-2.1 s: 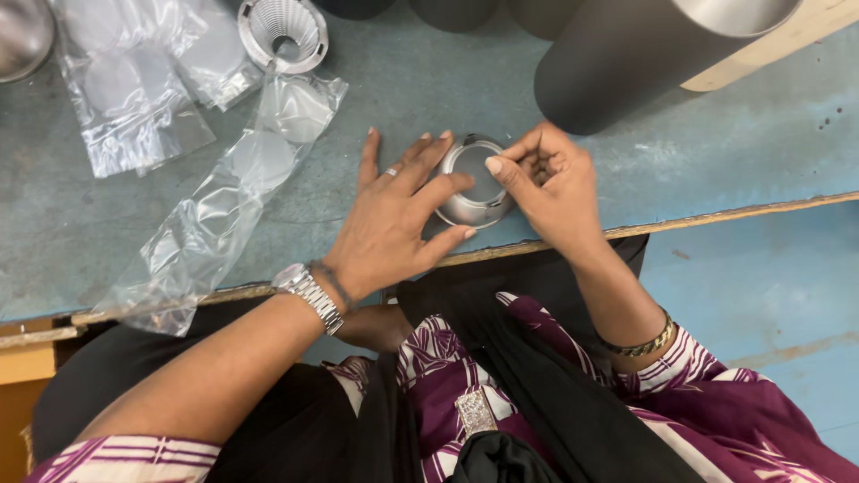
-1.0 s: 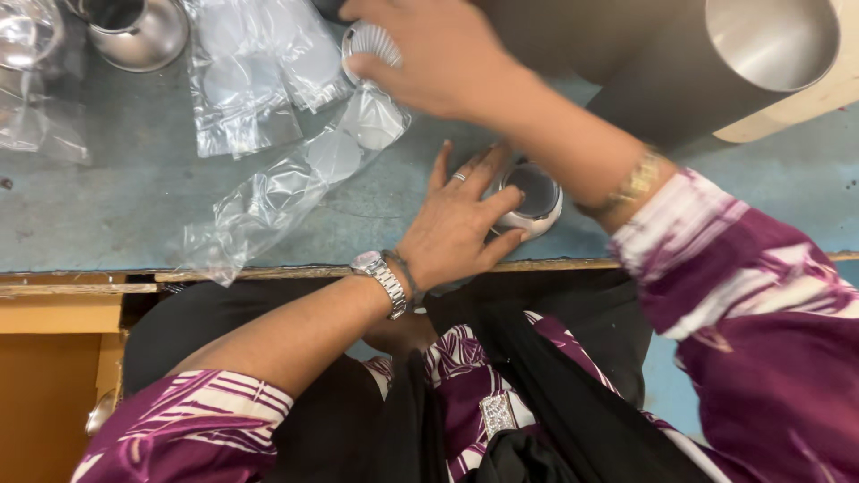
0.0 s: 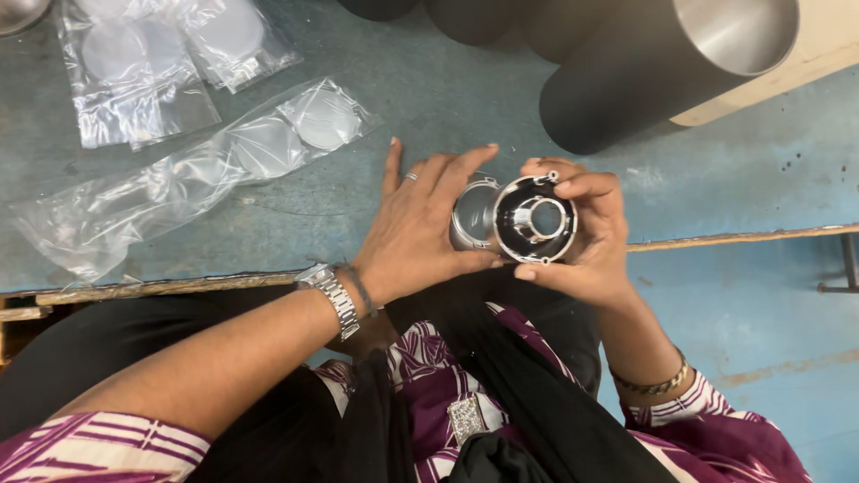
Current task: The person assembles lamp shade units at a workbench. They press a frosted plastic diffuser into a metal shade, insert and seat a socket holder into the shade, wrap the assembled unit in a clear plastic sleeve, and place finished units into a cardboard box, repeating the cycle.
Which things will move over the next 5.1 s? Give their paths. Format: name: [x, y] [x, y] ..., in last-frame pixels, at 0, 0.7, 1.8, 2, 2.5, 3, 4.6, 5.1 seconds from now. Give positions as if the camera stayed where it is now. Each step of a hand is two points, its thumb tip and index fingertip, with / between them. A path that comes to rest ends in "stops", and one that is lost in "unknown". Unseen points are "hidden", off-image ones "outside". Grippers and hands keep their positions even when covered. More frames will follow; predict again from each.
silver metal lamp shade: [478, 217] [482, 217] [487, 224] [495, 228] [490, 227] [493, 190] [279, 99] [249, 77]
frosted diffuser disc: [479, 212] hidden hidden hidden hidden hidden [295, 51] [252, 27]
chrome ribbed socket holder: [536, 220] [508, 214] [506, 220] [511, 222] [507, 221] [516, 136] hidden hidden
left hand: [494, 268]/[489, 152] [490, 266]/[486, 138] [510, 272]/[506, 172] [514, 273]/[511, 169] [510, 276]/[508, 172] [484, 247]/[465, 121] [254, 50]/[259, 31] [251, 32]/[257, 28]
right hand: [515, 269]/[562, 188] [481, 262]/[532, 158] [514, 265]/[519, 174] [516, 261]/[521, 175] [510, 270]/[522, 164] [533, 241]/[516, 108] outside/[326, 29] unknown

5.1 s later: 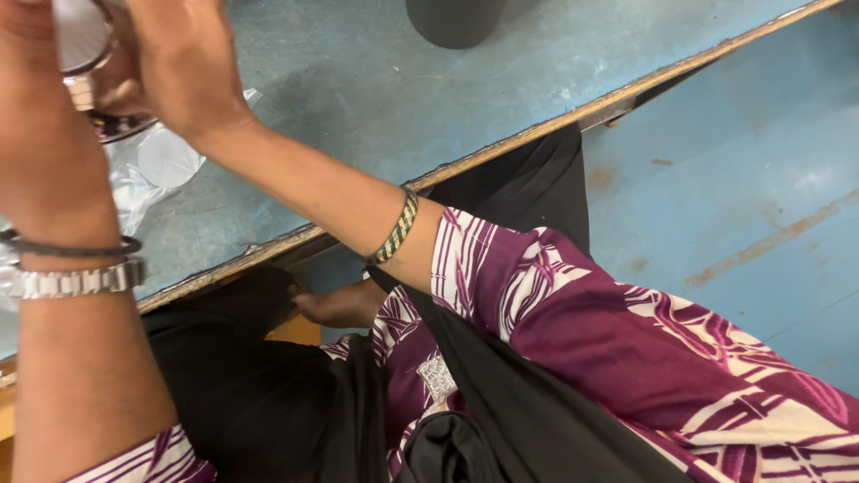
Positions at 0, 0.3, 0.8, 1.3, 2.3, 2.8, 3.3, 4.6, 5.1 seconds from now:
silver metal lamp shade: [97, 81] [89, 60] [57, 59] [167, 78] [217, 70] outside outside hidden hidden
frosted diffuser disc: [74, 32] [81, 28] hidden hidden hidden hidden outside hidden hidden
frosted diffuser disc: [222, 106] [222, 106] [222, 106] [222, 106] [222, 106] [222, 106] [222, 106] [222, 106] [192, 156]
long clear plastic sleeve: [148, 174] [148, 174] [148, 174] [148, 174] [148, 174] [148, 174] [148, 174] [148, 174] [139, 227]
left hand: [68, 35]/[86, 34] [91, 53]/[65, 36] [43, 48]/outside [255, 69]/outside [285, 79]/outside outside [36, 472]/outside [34, 101]/[30, 88] [178, 183]/[119, 148]

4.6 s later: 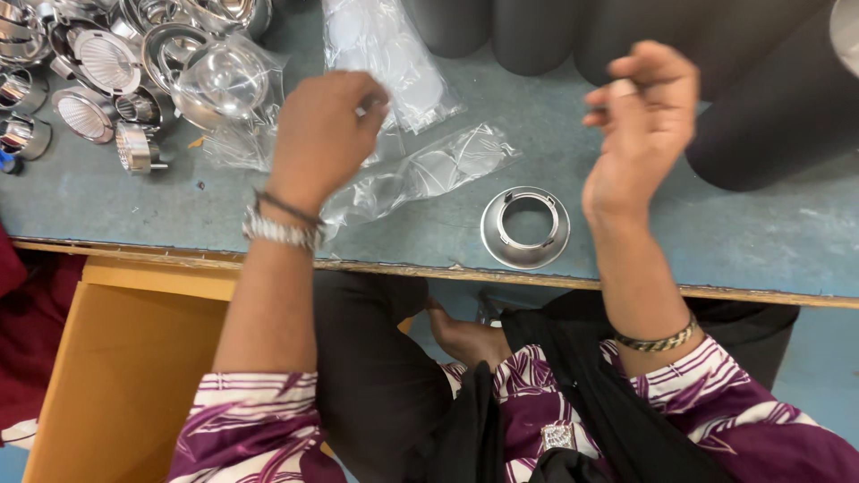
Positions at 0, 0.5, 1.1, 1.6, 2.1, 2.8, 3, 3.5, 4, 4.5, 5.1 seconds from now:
silver metal lamp shade: [525, 227] [525, 227] [525, 227] [525, 227] [525, 227] [525, 227] [525, 227] [539, 232] [540, 234] [537, 236] [551, 226]
frosted diffuser disc: [476, 152] [440, 180] [436, 127] [429, 136] [449, 131] [497, 79] [551, 129] [540, 212] [542, 220] [537, 226] [556, 220]
long clear plastic sleeve: [416, 177] [399, 224] [425, 190] [426, 157] [439, 188] [426, 186] [436, 178] stops
left hand: [398, 120]/[400, 111] [426, 198]/[404, 157] [421, 130]/[425, 123] [437, 138]/[436, 134] [434, 148]/[440, 125] [407, 159]/[403, 125] [411, 140]/[391, 75] [532, 271]/[538, 187] [541, 274]/[541, 189] [537, 280]/[536, 185] [552, 271]/[541, 217]
right hand: [619, 83]/[637, 59] [456, 182]/[432, 150] [471, 114]/[474, 110] [438, 127]/[437, 105] [445, 154]/[448, 113] [505, 53]/[497, 79] [562, 127]/[557, 120] [554, 206]/[557, 184] [551, 215]/[550, 193] [540, 231]/[545, 184] [569, 214]/[566, 193]

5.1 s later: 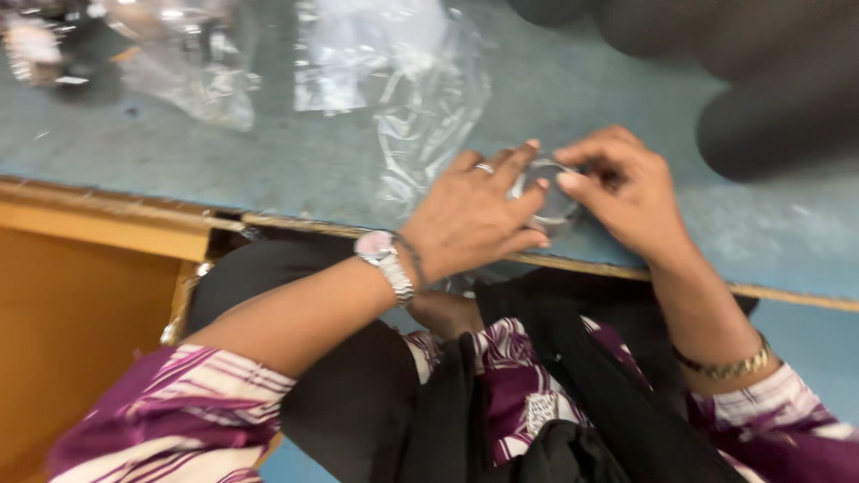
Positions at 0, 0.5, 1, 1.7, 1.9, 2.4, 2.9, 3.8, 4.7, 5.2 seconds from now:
silver metal lamp shade: [544, 196] [557, 193] [542, 189] [542, 196] [541, 198] [540, 204] [556, 220] [566, 225] [567, 217] [584, 230]
chrome ribbed socket holder: [38, 51] [38, 51] [294, 106] [601, 172] [595, 211] [590, 208] [579, 219] [598, 226] [588, 216] [600, 227]
left hand: [538, 244]/[533, 186] [532, 224]/[536, 207] unknown
right hand: [562, 185]/[562, 161] [568, 227]/[575, 196] [549, 242]/[552, 190] [645, 268]/[690, 166] [575, 265]/[635, 168] [575, 252]/[602, 187] [549, 259]/[603, 184] [566, 273]/[616, 172] [573, 262]/[611, 163] [583, 274]/[622, 164]

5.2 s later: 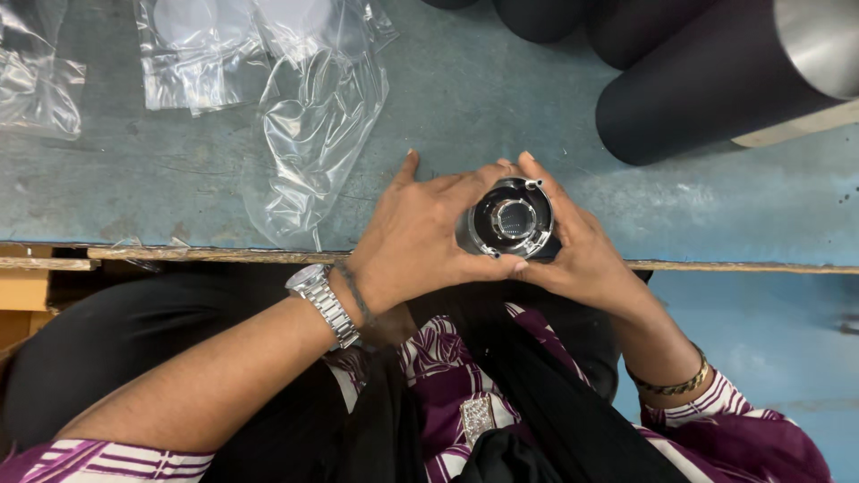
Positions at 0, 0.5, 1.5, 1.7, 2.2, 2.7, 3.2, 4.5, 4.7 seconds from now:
silver metal lamp shade: [497, 224] [508, 230] [484, 228] [500, 223] [517, 164] [501, 130] [518, 134] [479, 111] [478, 122]
chrome ribbed socket holder: [513, 217] [521, 221] [501, 221] [494, 167] [509, 97] [508, 60] [525, 69] [483, 50] [482, 63]
left hand: [518, 269]/[503, 166] [525, 273]/[505, 164] [506, 274]/[489, 176] [500, 203]/[486, 138] [496, 111]/[463, 69] [527, 175]/[467, 21] [595, 167]/[509, 45] [552, 159]/[477, 25] [552, 164]/[480, 37]
right hand: [501, 266]/[527, 153] [502, 265]/[523, 160] [536, 216]/[511, 170] [574, 215]/[542, 156] [608, 87]/[534, 71] [626, 87]/[555, 31] [606, 92]/[537, 77] [570, 86]/[526, 41] [569, 94]/[507, 52]

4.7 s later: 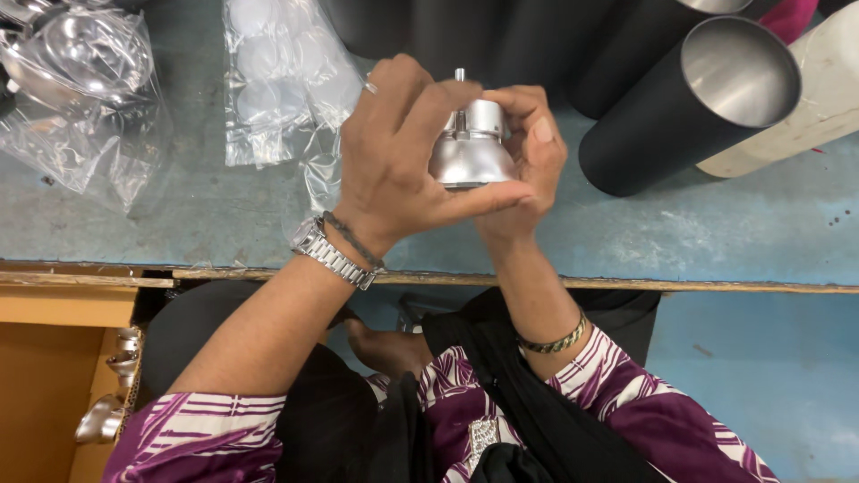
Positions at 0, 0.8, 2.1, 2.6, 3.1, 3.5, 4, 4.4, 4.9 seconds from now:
silver metal lamp shade: [471, 162] [494, 147] [410, 156] [388, 159] [365, 161] [418, 124] outside [71, 456] hidden
chrome ribbed socket holder: [470, 118] [494, 104] [420, 116] [393, 113] [366, 109] [408, 68] hidden hidden hidden
left hand: [530, 189]/[463, 99] [549, 173]/[474, 91] unknown
right hand: [544, 137]/[493, 110] [583, 132]/[521, 112] [474, 160]/[424, 140] [455, 174]/[409, 127] [438, 158]/[389, 80] [490, 117]/[444, 55] [464, 97]/[454, 79] [405, 137]/[406, 106] [376, 181]/[368, 154]

